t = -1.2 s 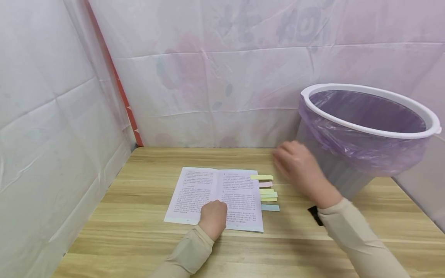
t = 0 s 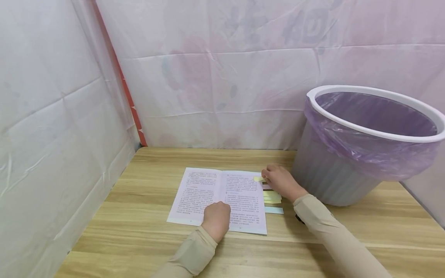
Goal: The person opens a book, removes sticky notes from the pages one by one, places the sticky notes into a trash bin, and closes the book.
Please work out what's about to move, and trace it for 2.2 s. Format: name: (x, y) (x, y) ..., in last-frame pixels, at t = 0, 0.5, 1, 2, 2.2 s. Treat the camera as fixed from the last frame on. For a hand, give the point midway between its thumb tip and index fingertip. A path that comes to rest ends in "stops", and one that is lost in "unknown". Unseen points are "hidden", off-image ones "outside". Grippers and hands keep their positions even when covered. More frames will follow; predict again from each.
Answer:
yellow sticky strip: (259, 179) (259, 180) (258, 178) (290, 132) (332, 108)
right hand: (273, 181) (271, 181) (272, 178) (312, 131) (350, 112)

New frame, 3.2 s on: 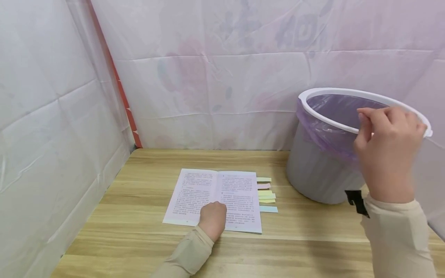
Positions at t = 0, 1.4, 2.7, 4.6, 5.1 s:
pale green square sticky note: hidden hidden (235, 185) (224, 185) (223, 182)

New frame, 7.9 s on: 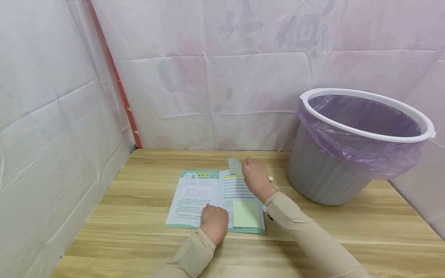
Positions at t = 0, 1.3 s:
pale green square sticky note: (236, 167) (314, 106)
right hand: (255, 170) (337, 116)

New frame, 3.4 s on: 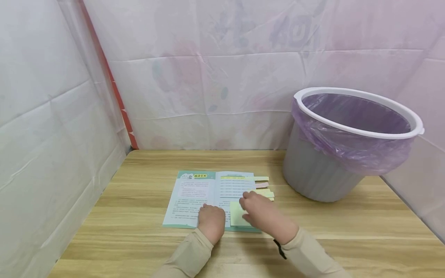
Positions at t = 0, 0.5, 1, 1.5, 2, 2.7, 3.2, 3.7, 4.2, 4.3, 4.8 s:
green square sticky note: (240, 215) (236, 215) (235, 212) (237, 206) (240, 202) (246, 197) (252, 191) (264, 177) (287, 145) (312, 130) (353, 107)
right hand: (253, 216) (252, 222) (250, 220) (254, 212) (259, 205) (264, 197) (270, 192) (283, 181) (315, 153) (338, 144) (383, 113)

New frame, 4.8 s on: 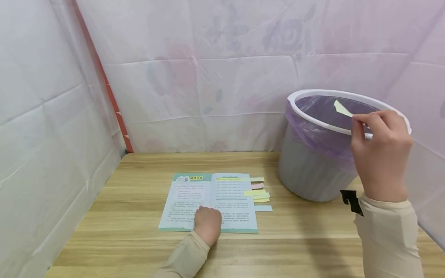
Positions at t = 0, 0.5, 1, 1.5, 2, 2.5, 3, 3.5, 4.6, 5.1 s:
yellow sticky strip: (254, 192) (254, 192) (254, 192) (254, 192) (249, 193) (248, 193) (248, 191) hidden (347, 111) hidden
right hand: (371, 115) (356, 117) (276, 160) (262, 185) (262, 197) (262, 195) (261, 192) (266, 177) (375, 111) (373, 117)

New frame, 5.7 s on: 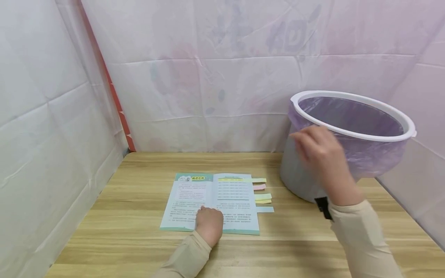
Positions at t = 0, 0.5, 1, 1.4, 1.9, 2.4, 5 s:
pale green sticky strip: (257, 180) (254, 180) (250, 181) (250, 180) (249, 180) (251, 177) (349, 117)
right hand: (306, 137) (266, 179) (262, 183) (261, 183) (260, 181) (261, 179) (377, 116)

